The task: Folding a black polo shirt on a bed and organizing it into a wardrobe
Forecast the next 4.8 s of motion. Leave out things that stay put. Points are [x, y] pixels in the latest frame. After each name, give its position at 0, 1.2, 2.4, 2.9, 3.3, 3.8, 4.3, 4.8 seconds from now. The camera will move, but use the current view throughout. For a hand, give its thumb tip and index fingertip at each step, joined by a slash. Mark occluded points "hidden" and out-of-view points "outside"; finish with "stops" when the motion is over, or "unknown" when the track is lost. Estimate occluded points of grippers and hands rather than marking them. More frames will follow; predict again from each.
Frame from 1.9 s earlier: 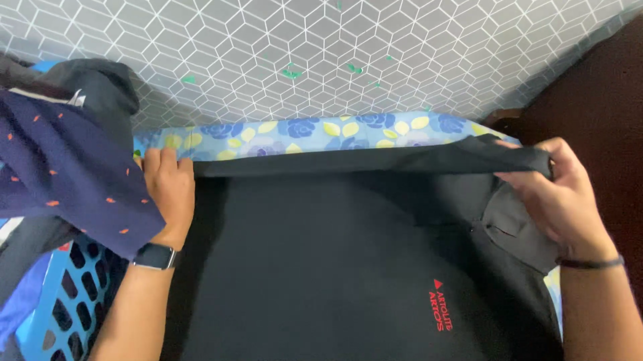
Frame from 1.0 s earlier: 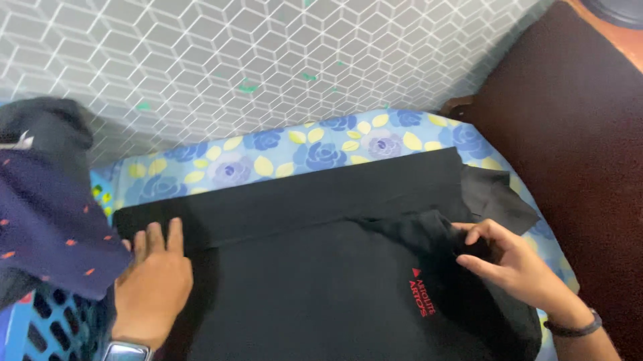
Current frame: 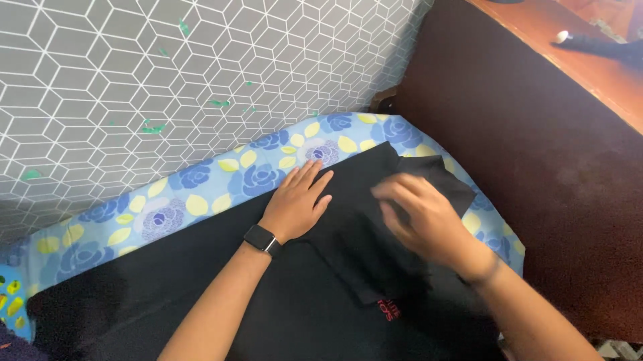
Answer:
black polo shirt: [276, 291] [278, 314] [266, 312] stops
left hand: [331, 198]/[332, 172] [68, 359]/[66, 316] [160, 299]/[165, 267] [248, 221]/[232, 194] [157, 248]/[150, 249] [112, 243]/[109, 273] [73, 243]/[78, 264] [107, 243]/[105, 249]
right hand: [380, 210]/[375, 199] [415, 259]/[412, 246] [398, 228]/[397, 198] [284, 224]/[279, 197] [348, 174]/[364, 147] [280, 219]/[270, 190] [332, 177]/[340, 148] [340, 172]/[348, 138]

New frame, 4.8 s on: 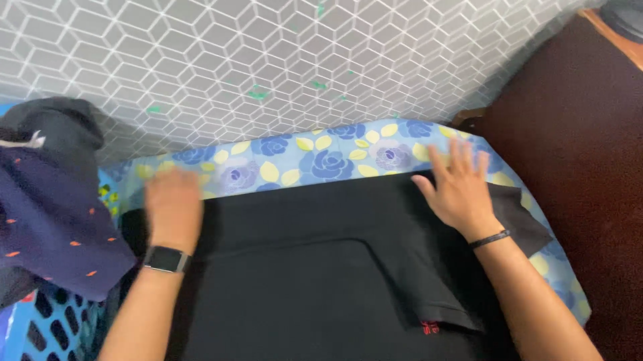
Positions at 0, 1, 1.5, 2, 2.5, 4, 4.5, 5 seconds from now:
black polo shirt: [316, 281] [310, 265] [306, 261] [329, 274] [327, 273] [321, 281] [323, 285] [326, 270]
left hand: [192, 183]/[189, 187] [428, 267]/[438, 270] [421, 272]/[424, 285] [406, 207]/[419, 177] [399, 196]/[391, 187] [203, 186]/[196, 196] [173, 188]/[168, 203] [159, 167]/[154, 185]
right hand: [414, 177]/[431, 147] [441, 260]/[452, 247] [477, 331]/[454, 285] [459, 196]/[464, 200] [453, 189]/[462, 204] [415, 165]/[427, 172] [413, 166]/[442, 186] [410, 145]/[441, 155]

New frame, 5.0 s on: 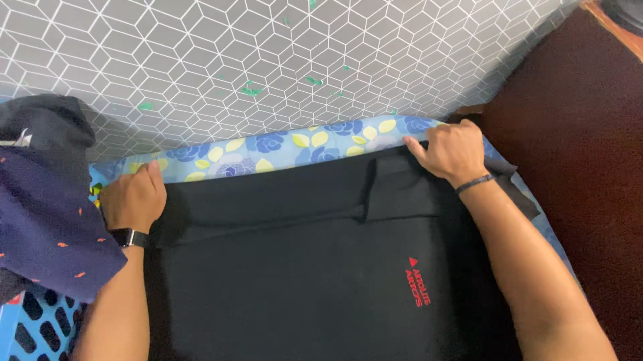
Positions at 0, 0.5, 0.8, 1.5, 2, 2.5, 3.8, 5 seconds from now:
black polo shirt: [321, 266] [312, 226] [313, 225] [312, 226] [312, 226] [317, 224] [318, 187] [306, 180]
left hand: [153, 163]/[148, 181] [154, 134]/[145, 141] [170, 148]/[156, 147] [193, 164]/[172, 147] [182, 184]/[168, 162] outside/[193, 339] [174, 190]/[149, 200] [273, 210]/[266, 178]
right hand: [407, 139]/[438, 149] [398, 92]/[423, 105] [405, 109]/[414, 100] [393, 148]/[394, 122] [404, 182]/[410, 151] [494, 331]/[515, 321] [489, 118]/[489, 118] [420, 193]/[419, 178]

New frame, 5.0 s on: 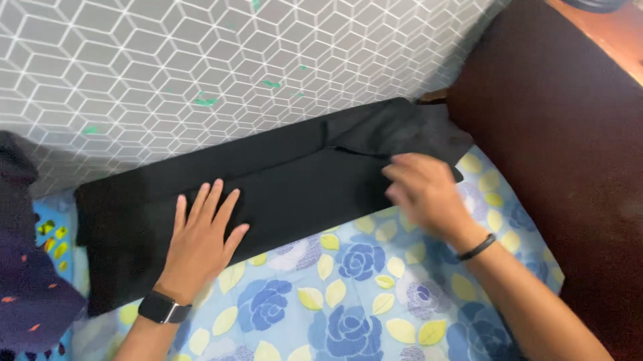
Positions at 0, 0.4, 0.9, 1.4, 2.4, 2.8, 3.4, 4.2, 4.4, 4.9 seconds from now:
left hand: [244, 226]/[233, 193] [211, 232]/[199, 196] [166, 232]/[161, 197] [247, 216]/[230, 182] [75, 227]/[80, 227] [89, 229]/[78, 217] [80, 263]/[76, 253] [149, 218]/[125, 197] [155, 217]/[135, 192] [164, 227]/[130, 203]
right hand: [390, 189]/[388, 174] [404, 212]/[418, 170] [387, 179]/[399, 185] [291, 205]/[281, 172] [282, 166]/[288, 164] [275, 176]/[288, 174] [269, 225]/[257, 185] [255, 236]/[238, 193] [262, 220]/[252, 180] [238, 239]/[227, 201]

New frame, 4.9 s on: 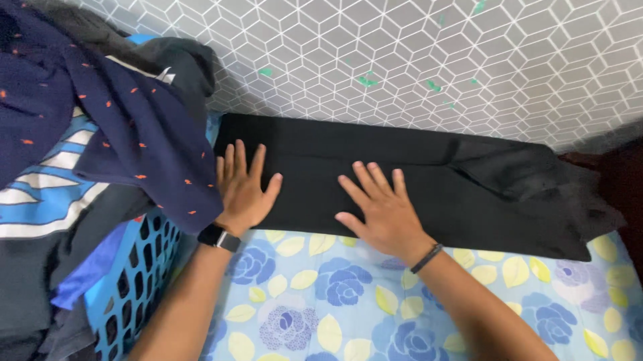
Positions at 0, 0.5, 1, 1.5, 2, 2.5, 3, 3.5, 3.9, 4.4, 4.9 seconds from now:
black polo shirt: [392, 186] [392, 186] [392, 186] [389, 184] [404, 184] [392, 185] [371, 184] [392, 184] [390, 191] [389, 188] [393, 185]
left hand: [280, 178]/[264, 146] [367, 193]/[372, 160] [327, 187]/[315, 151] [516, 188]/[518, 175] [529, 176]/[541, 161] [502, 168]/[498, 147] [464, 147]/[462, 134] [487, 168]/[511, 153] [485, 177]/[502, 169] [466, 185]/[495, 170] [471, 214]/[513, 203]
right hand: [341, 217]/[343, 179] [368, 205]/[376, 169] [507, 229]/[508, 217] [525, 222]/[535, 218] [525, 217]/[537, 196] [508, 230]/[560, 218] [512, 228]/[561, 216] [522, 223]/[581, 198] [501, 201]/[530, 162] [537, 214]/[538, 205] [535, 231]/[531, 225]

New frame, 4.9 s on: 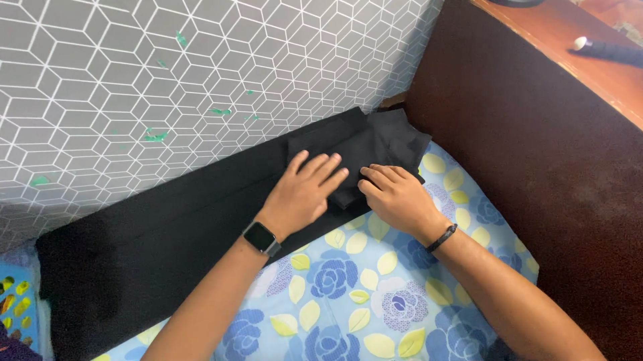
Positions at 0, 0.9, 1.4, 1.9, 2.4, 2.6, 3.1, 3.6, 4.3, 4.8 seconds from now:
left hand: [322, 196]/[344, 171] [329, 215]/[342, 196] [345, 201]/[330, 161] [346, 208]/[326, 162] [361, 192]/[354, 151] [367, 195]/[358, 154] [349, 215]/[331, 166] [164, 245]/[144, 219] [88, 260]/[59, 265] [96, 254]/[62, 262]
right hand: [365, 185]/[361, 182] [348, 173]/[350, 144] [335, 172]/[330, 151] [338, 182]/[336, 151] [371, 136]/[366, 124] [364, 135]/[359, 128] [325, 167]/[326, 140] [282, 167]/[278, 143] [161, 240]/[156, 231] [48, 274]/[78, 270]

